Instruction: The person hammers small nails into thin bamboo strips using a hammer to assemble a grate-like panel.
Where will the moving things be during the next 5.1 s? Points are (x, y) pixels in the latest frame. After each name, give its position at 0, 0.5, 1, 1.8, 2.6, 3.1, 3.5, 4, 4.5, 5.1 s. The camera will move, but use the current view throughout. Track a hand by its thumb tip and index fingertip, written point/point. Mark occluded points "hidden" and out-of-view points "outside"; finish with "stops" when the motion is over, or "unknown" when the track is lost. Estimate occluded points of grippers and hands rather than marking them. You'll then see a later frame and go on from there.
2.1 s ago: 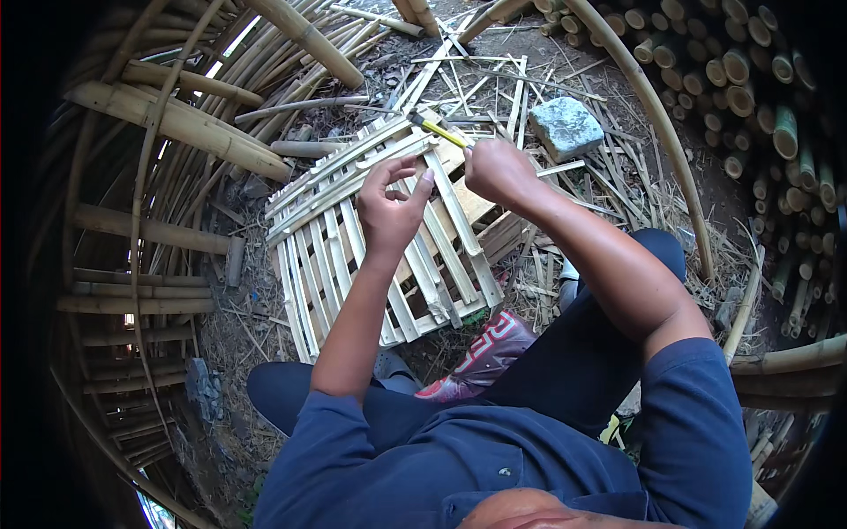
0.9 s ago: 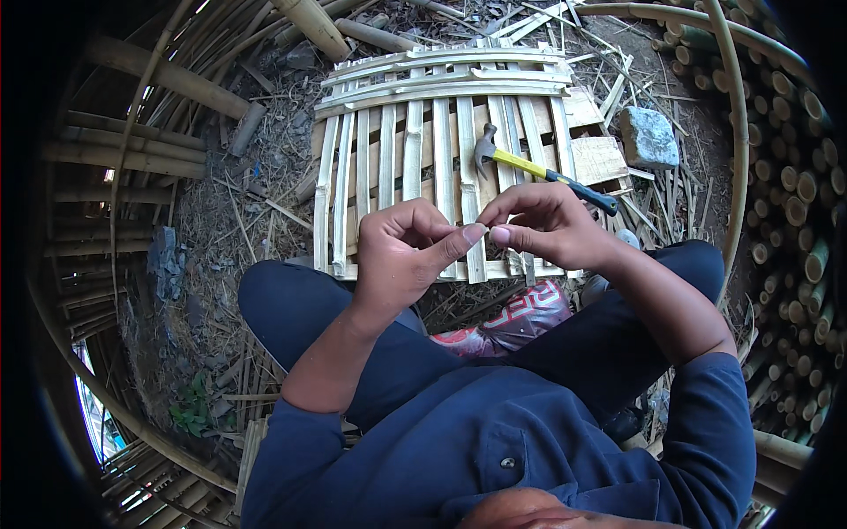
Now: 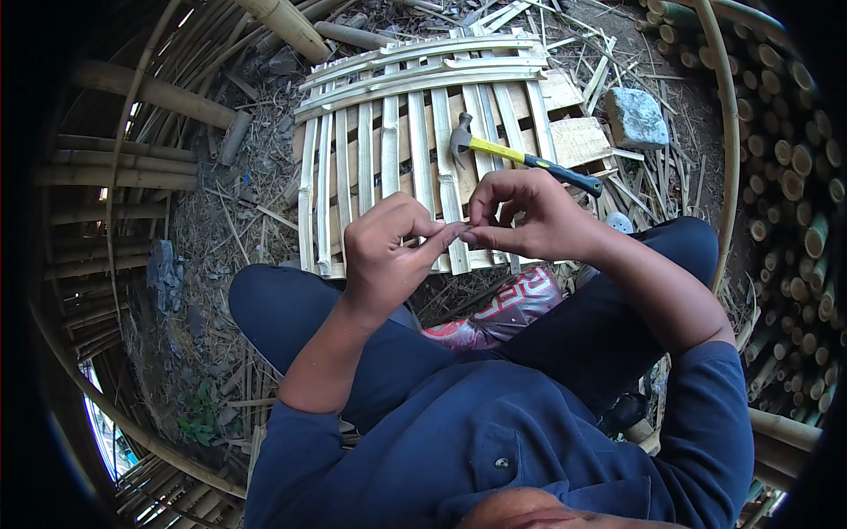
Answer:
left hand: (456, 227)/(427, 237) (462, 238)/(438, 241) (455, 236)/(438, 243) (468, 248)/(441, 259) (473, 265)/(463, 252) (466, 283)/(474, 259) (455, 235)/(461, 220) (454, 234)/(457, 215) (478, 256)/(464, 208) (467, 249)/(465, 213)
right hand: (467, 241)/(479, 229) (463, 252)/(460, 237) (466, 252)/(466, 242) (480, 259)/(472, 254) (492, 235)/(495, 233) (557, 102)/(551, 91) (555, 97)/(558, 95) (568, 88)/(572, 86) (508, 141)/(510, 143) (516, 152)/(519, 153)

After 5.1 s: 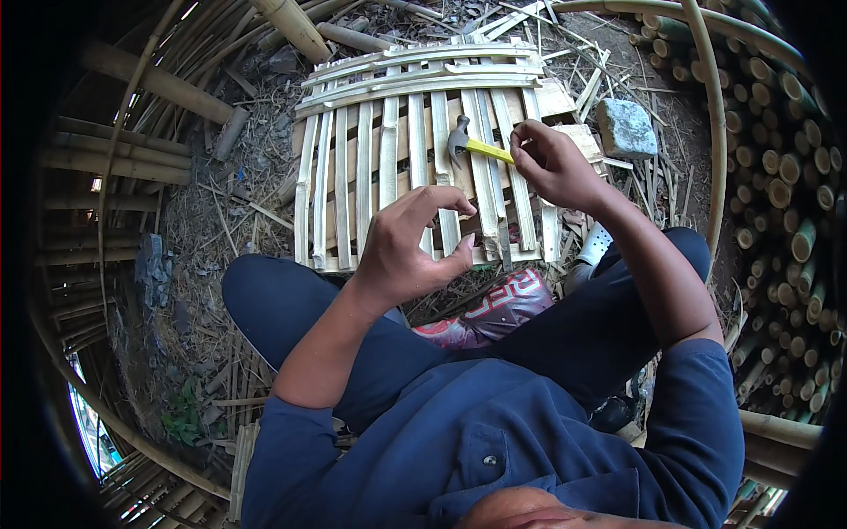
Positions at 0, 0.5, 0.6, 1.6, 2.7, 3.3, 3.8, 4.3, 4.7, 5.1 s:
claw hammer with yellow and black handle: (506, 156) (506, 156) (506, 156) (506, 156) (506, 156) (506, 156) (506, 156) (506, 156) (516, 160) (524, 146)
small metal nail: hidden hidden hidden hidden (473, 210) (475, 207) (482, 208) (472, 196) (460, 187) (455, 168)
left hand: (464, 240)/(465, 205) (452, 233)/(453, 209) (451, 230)/(451, 216) (434, 243)/(434, 243) (465, 221)/(460, 221) (466, 225)/(453, 232) (469, 216)/(478, 204) (468, 204)/(471, 190) (453, 188)/(453, 179) (452, 170)/(441, 145)
right hand: (512, 152)/(514, 154) (507, 161)/(510, 159) (507, 162)/(510, 160) (492, 198)/(497, 197) (485, 219)/(484, 215) (487, 218)/(483, 215) (482, 217)/(484, 218) (494, 178)/(511, 164) (528, 171)/(527, 156) (523, 154)/(531, 154)

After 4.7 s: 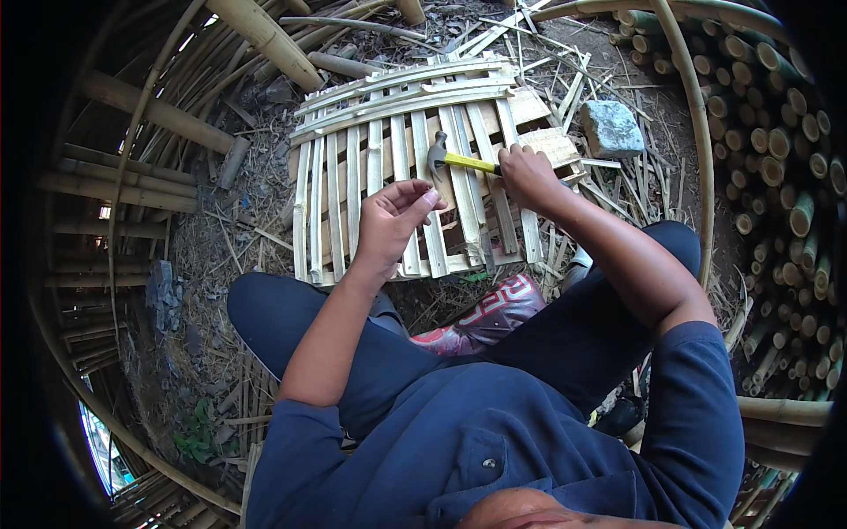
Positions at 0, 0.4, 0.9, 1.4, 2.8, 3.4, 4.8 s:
claw hammer with yellow and black handle: (491, 168) (500, 154) (581, 101) (584, 90) (584, 109) (533, 60) (528, 73)
small metal nail: (438, 197) (433, 180) (471, 123) (496, 87) hidden (501, 91) (499, 98)
left hand: (432, 198)/(432, 191) (428, 182)/(418, 160) (453, 107)/(450, 100) (493, 91)/(493, 86) (496, 93)/(496, 88) (499, 95)/(499, 89) (496, 102)/(494, 94)
right hand: (511, 179)/(509, 165) (502, 163)/(511, 161) (557, 112)/(568, 131) (570, 118)/(580, 139) (585, 131)/(571, 150) (546, 114)/(561, 133) (539, 123)/(547, 139)

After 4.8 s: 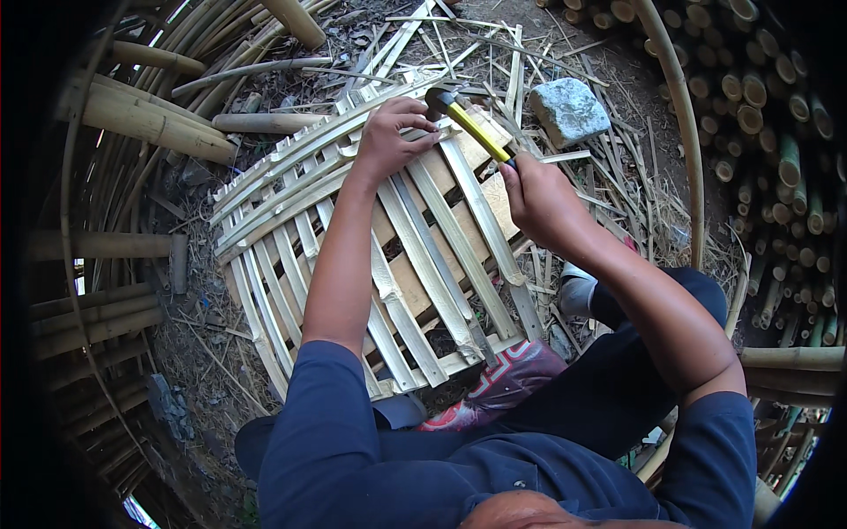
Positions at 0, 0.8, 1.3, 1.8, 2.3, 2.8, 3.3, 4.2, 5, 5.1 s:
claw hammer with yellow and black handle: (498, 152) (501, 158) (498, 153) (501, 159) (498, 163) (498, 152) (493, 155) (504, 150) (518, 145) (518, 146)
right hand: (503, 167)/(516, 180) (506, 173)/(522, 185) (504, 173)/(519, 182) (504, 171)/(519, 181) (502, 174)/(517, 184) (502, 169)/(517, 181) (498, 167)/(512, 175) (506, 167)/(519, 182) (519, 158)/(529, 176) (519, 159)/(529, 177)

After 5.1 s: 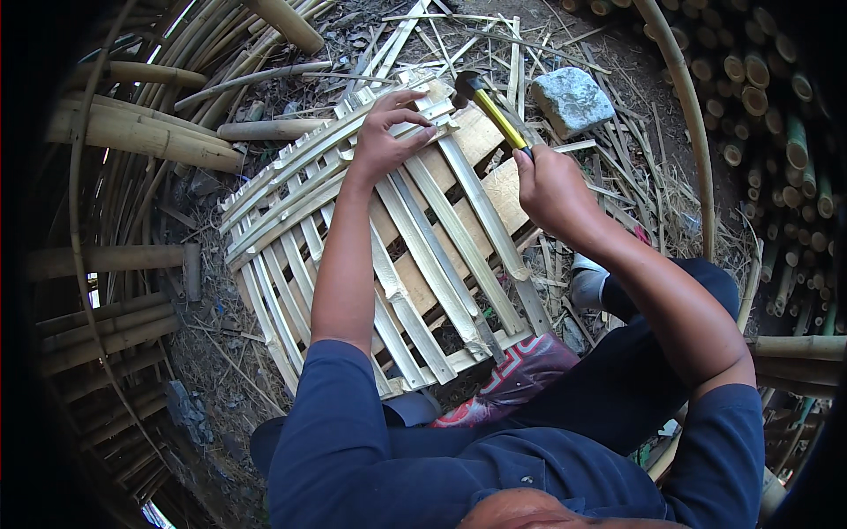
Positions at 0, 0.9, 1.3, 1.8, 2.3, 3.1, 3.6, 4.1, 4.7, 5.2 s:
claw hammer with yellow and black handle: (516, 140) (511, 148) (509, 150) (509, 151) (511, 151) (501, 121) (509, 140) (499, 170) (503, 189) (499, 187)
small metal nail: hidden (415, 122) (419, 122) (423, 120) (426, 117) (448, 136) (470, 157) hidden hidden hidden
left hand: (431, 132)/(428, 125) (412, 128)/(407, 127) (414, 128)/(411, 118) (416, 129)/(419, 116) (420, 126)/(423, 116) (399, 113)/(393, 97) (463, 168)/(436, 144) (522, 396)/(460, 425) (545, 487)/outside (482, 489)/(458, 516)
right hand: (517, 153)/(530, 171) (513, 162)/(527, 180) (511, 164)/(527, 182) (511, 166)/(527, 185) (511, 165)/(527, 185) (497, 138)/(509, 162) (480, 151)/(479, 175) (467, 192)/(487, 208) (475, 208)/(511, 218) (477, 210)/(498, 224)

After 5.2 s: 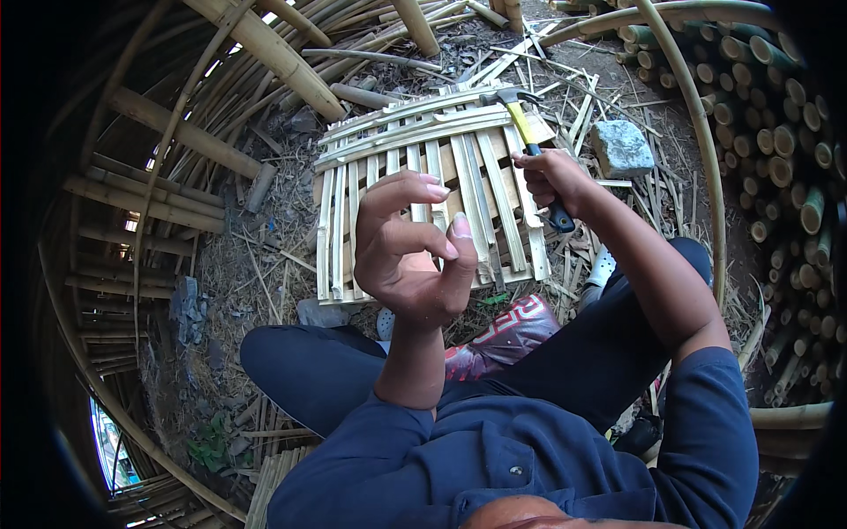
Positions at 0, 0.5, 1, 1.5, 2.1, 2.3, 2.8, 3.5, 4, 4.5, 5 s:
claw hammer with yellow and black handle: (529, 142) (515, 158) (519, 155) (560, 158) (552, 169) stops
small metal nail: hidden (504, 175) (486, 181) hidden hidden hidden (439, 193) (441, 186) hidden hidden hidden
green-handled knife: hidden hidden hidden hidden hidden hidden hidden hidden hidden (481, 290) (562, 55)
left hand: (464, 223)/(438, 241) (501, 178)/(494, 170) (480, 175)/(482, 180) (478, 191)/(475, 195) (428, 191)/(431, 192) (417, 190)/(422, 191) (432, 184)/(440, 186) (430, 179)/(438, 179) (398, 208)/(386, 207) (350, 179)/(356, 179) (441, 95)/(437, 102)
right hand: (513, 157)/(525, 168) (500, 174)/(509, 186) (517, 156)/(520, 178) (567, 178)/(569, 173) (476, 316)/(477, 312) (486, 304)/(486, 300) (487, 301)/(487, 298) (488, 307)/(487, 303) (460, 311)/(462, 307) (497, 286)/(501, 283) (572, 45)/(580, 51)

